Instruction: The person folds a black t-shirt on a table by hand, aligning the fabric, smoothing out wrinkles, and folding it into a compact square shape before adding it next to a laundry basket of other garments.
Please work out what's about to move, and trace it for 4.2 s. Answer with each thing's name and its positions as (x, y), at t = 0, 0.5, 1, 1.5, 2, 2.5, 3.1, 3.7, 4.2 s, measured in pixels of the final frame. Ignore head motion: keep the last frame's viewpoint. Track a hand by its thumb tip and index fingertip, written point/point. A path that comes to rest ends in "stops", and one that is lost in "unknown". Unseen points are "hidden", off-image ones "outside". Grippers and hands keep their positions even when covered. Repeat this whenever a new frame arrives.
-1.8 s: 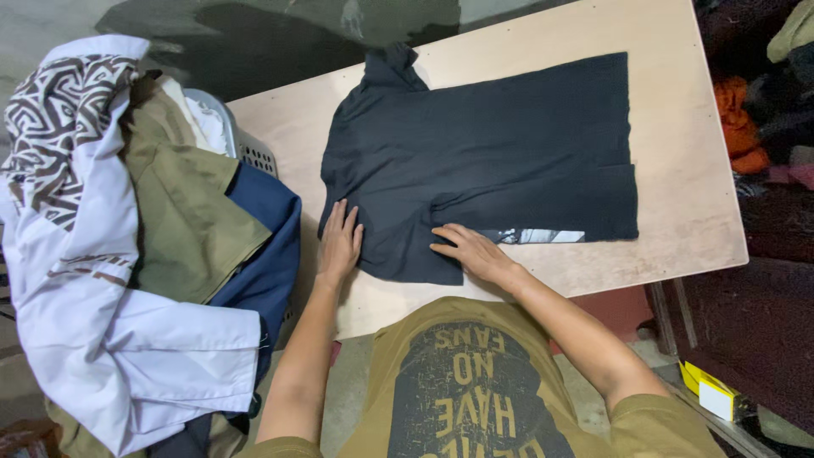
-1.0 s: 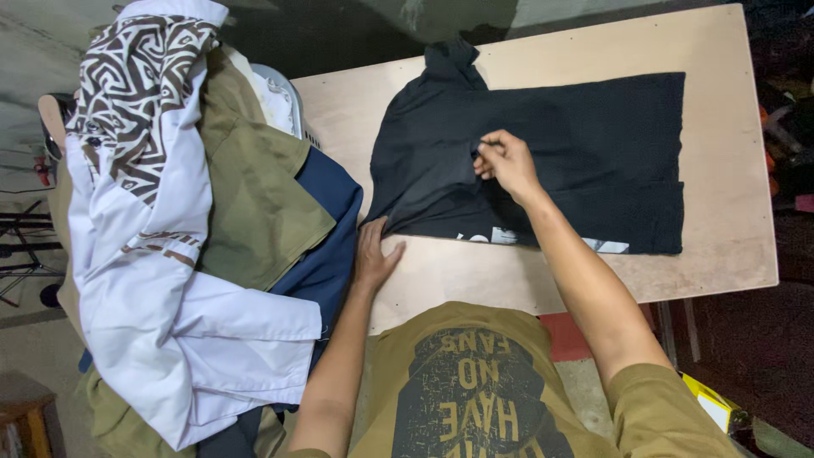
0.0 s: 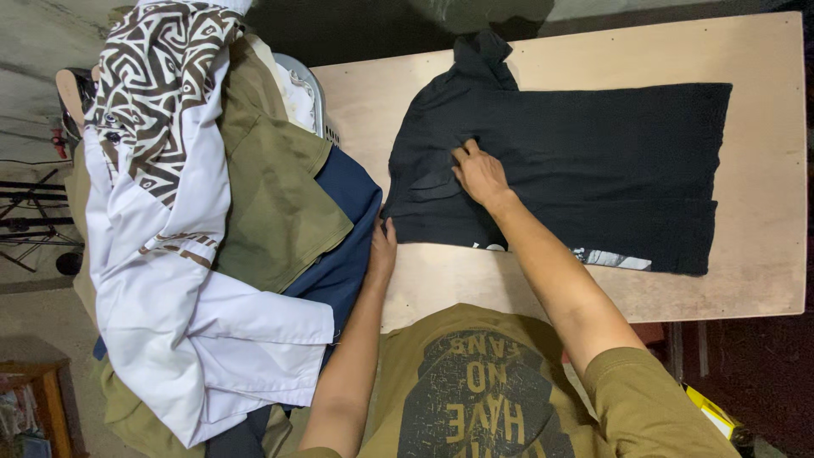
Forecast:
black t-shirt: (555, 172) (552, 172) (553, 173) (547, 189) (542, 188) (543, 188) stops
left hand: (390, 217)/(379, 205) (386, 220)/(374, 202) (446, 216)/(438, 187) (440, 241)/(426, 209) (495, 221)/(491, 212) (501, 233)/(494, 204) (494, 232)/(483, 203) (523, 241)/(521, 210) (523, 243)/(520, 210)
right hand: (454, 167)/(453, 147) (473, 169)/(476, 147) (581, 218)/(612, 200) (585, 242)/(613, 220) (571, 223)/(572, 217) (612, 228)/(625, 209) (619, 223)/(637, 200) (633, 240)/(658, 206) (681, 241)/(703, 213)

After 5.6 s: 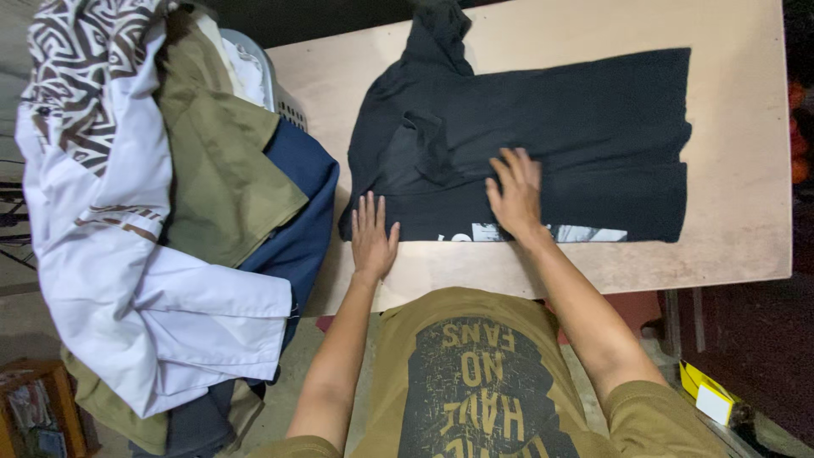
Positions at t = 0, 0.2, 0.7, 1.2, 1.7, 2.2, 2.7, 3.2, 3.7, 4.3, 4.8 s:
black t-shirt: (511, 146) (514, 151) (511, 157) (511, 154) (512, 155) (512, 156) (509, 156) (511, 163) (513, 158) (508, 160) (501, 164)
left hand: (397, 224)/(379, 197) (397, 225)/(380, 198) (396, 225)/(379, 197) (388, 221)/(378, 203) (384, 220)/(373, 203) (386, 224)/(374, 203) (384, 233)/(378, 217) (396, 228)/(388, 206) (419, 225)/(414, 194) (437, 209)/(429, 180) (457, 205)/(450, 176)
right hand: (488, 180)/(495, 160) (433, 169)/(429, 145) (467, 154)/(474, 140) (429, 127)/(418, 104) (421, 115)/(418, 112) (439, 158)/(436, 152) (463, 235)/(461, 226) (462, 216)/(460, 201) (444, 206)/(451, 173) (550, 192)/(573, 169) (547, 201)/(576, 172)

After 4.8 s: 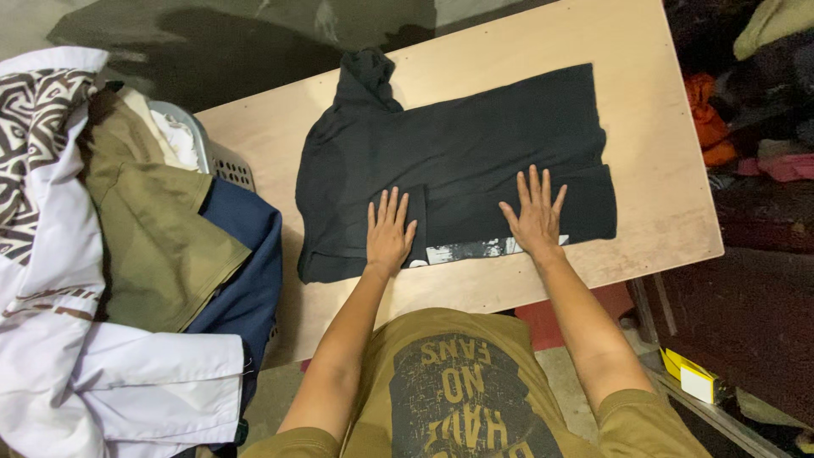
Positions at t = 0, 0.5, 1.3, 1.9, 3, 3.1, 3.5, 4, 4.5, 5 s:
black t-shirt: (452, 176) (448, 197) (448, 202) (450, 187) (449, 190) (449, 188) (450, 189) (453, 210) (454, 218) (455, 222)
left hand: (416, 220)/(405, 193) (414, 244)/(404, 216) (396, 177)/(386, 149) (386, 167)/(375, 138) (360, 129)/(360, 112) (359, 127)/(355, 105) (369, 148)/(357, 130) (374, 232)/(377, 203) (375, 238)/(374, 224) (391, 225)/(381, 222)
right hand: (501, 203)/(522, 172) (500, 229)/(521, 198) (429, 184)/(433, 152) (523, 127)/(546, 98) (548, 111)/(548, 103) (548, 107)/(549, 101) (553, 111)/(550, 98) (572, 165)/(571, 160) (577, 195)/(575, 181) (575, 209)/(574, 195)

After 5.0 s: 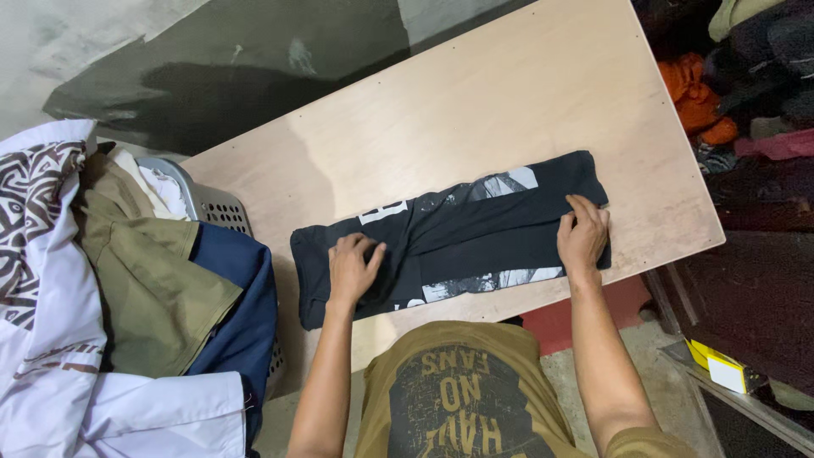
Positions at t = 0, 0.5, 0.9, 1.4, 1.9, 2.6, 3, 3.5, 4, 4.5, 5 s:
left hand: (383, 247)/(374, 244) (381, 218)/(379, 213) (373, 215)/(370, 214) (393, 222)/(391, 202) (413, 236)/(402, 209) (428, 240)/(428, 229) (424, 239)/(423, 233) (428, 246)/(427, 240) (414, 214)/(414, 199) (404, 210)/(402, 207) (396, 217)/(396, 204)
right hand: (571, 212)/(569, 197) (519, 181)/(516, 164) (530, 186)/(529, 181) (497, 199)/(495, 180) (532, 190)/(550, 160) (510, 227)/(510, 221) (510, 219)/(510, 209) (523, 226)/(527, 226) (549, 189)/(547, 177) (581, 174)/(579, 167) (544, 187)/(545, 168)

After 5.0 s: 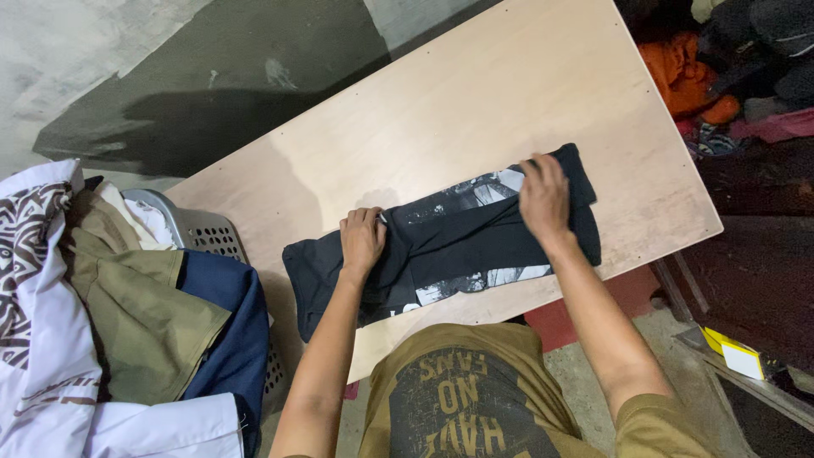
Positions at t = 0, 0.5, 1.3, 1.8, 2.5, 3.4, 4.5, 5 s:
black t-shirt: (440, 239) (439, 238) (438, 240) (444, 236) (439, 233) (467, 220) stops
left hand: (380, 221)/(379, 209) (351, 226)/(349, 227) (320, 240)/(313, 234) (304, 246)/(304, 245) (315, 249)/(302, 232) (297, 236)/(296, 229) (316, 258)/(316, 249) (347, 272)/(352, 250)
right hand: (525, 182)/(525, 162) (499, 192)/(511, 160) (502, 187)/(513, 158) (407, 228)/(405, 202) (469, 193)/(493, 165) (445, 205)/(450, 176) (430, 273)/(422, 265) (434, 244)/(439, 240)

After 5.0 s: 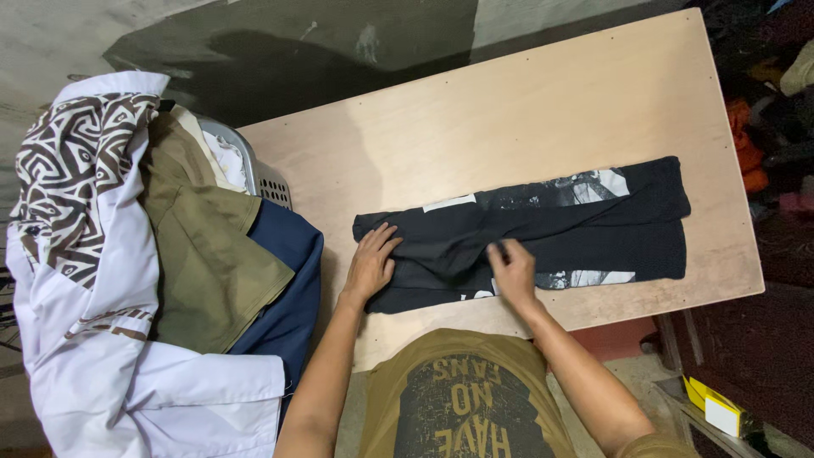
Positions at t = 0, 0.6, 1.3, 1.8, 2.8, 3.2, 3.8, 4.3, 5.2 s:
black t-shirt: (521, 237) (517, 236) (512, 237) (517, 240) (512, 254) (501, 251) (489, 246) (468, 243) (481, 235)
left hand: (389, 260)/(399, 239) (393, 241)/(391, 223) (451, 246)/(456, 219) (530, 207)/(542, 189) (597, 198)/(607, 193) (554, 199)/(565, 196) (499, 209)/(514, 202) (486, 213)/(507, 197) (473, 258)/(446, 241)
right hand: (487, 249)/(489, 246) (490, 263)/(497, 255) (560, 223)/(583, 201) (612, 245)/(628, 229) (600, 255)/(617, 248) (567, 268)/(594, 241) (543, 267)/(553, 253) (548, 254)/(557, 232) (543, 226)/(523, 196)

